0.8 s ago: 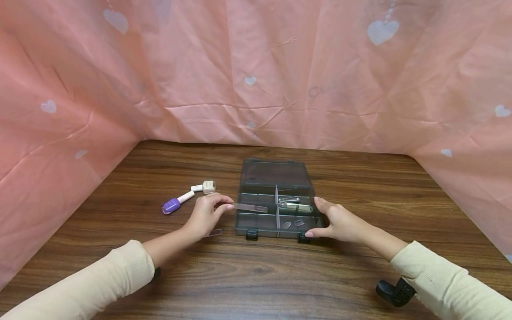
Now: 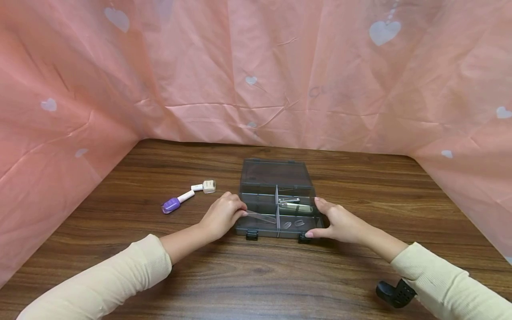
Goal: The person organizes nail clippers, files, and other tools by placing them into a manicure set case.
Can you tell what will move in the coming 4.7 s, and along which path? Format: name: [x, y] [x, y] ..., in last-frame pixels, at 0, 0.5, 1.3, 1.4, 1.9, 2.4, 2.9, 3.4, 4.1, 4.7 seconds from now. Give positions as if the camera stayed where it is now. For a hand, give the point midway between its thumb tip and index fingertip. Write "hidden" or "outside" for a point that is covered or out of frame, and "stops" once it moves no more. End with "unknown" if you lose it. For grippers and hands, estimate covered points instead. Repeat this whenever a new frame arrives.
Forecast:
left hand: [252, 213] [251, 210] [230, 210] [226, 211] [215, 218] [205, 224] [198, 236] [193, 238] [194, 232] [196, 230]

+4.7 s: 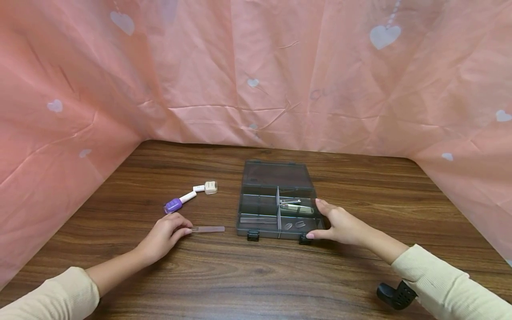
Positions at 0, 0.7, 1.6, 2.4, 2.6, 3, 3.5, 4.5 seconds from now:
translucent glass nail file: [206, 229] [209, 219] [234, 213] [256, 219] [258, 222] stops
left hand: [198, 230] [200, 221] [224, 214] [247, 217] [250, 219] [253, 221] [254, 221] [234, 208]

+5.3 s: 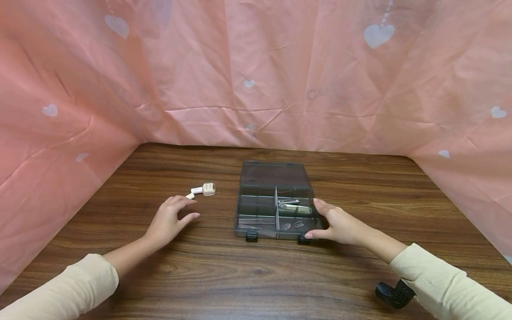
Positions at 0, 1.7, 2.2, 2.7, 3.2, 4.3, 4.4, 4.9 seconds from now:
purple nail polish bottle: [189, 197] [177, 205] [178, 205] [182, 203] [193, 197] [233, 189] [235, 189] [251, 192]
left hand: [202, 209] [173, 210] [174, 209] [179, 205] [189, 199] [229, 190] [232, 190] [249, 191]

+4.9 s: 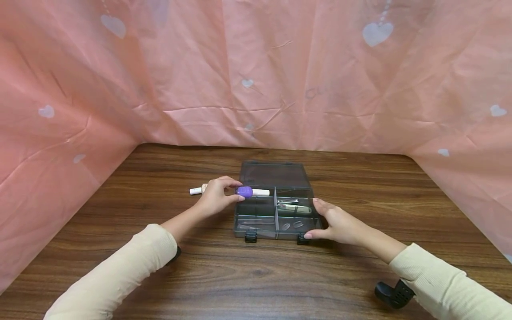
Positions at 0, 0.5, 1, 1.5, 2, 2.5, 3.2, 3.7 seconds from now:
purple nail polish bottle: [250, 192] [256, 195] [256, 200] stops
left hand: [248, 192] [256, 194] [253, 196] [244, 186] [215, 185] [200, 186] [198, 191] [198, 192]

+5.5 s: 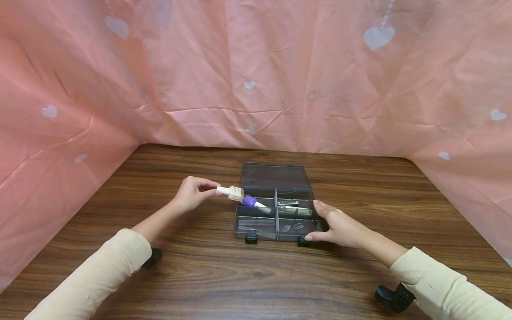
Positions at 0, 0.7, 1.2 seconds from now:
beige nail polish bottle: [232, 193] [246, 197] hidden
left hand: [225, 190] [240, 193] unknown

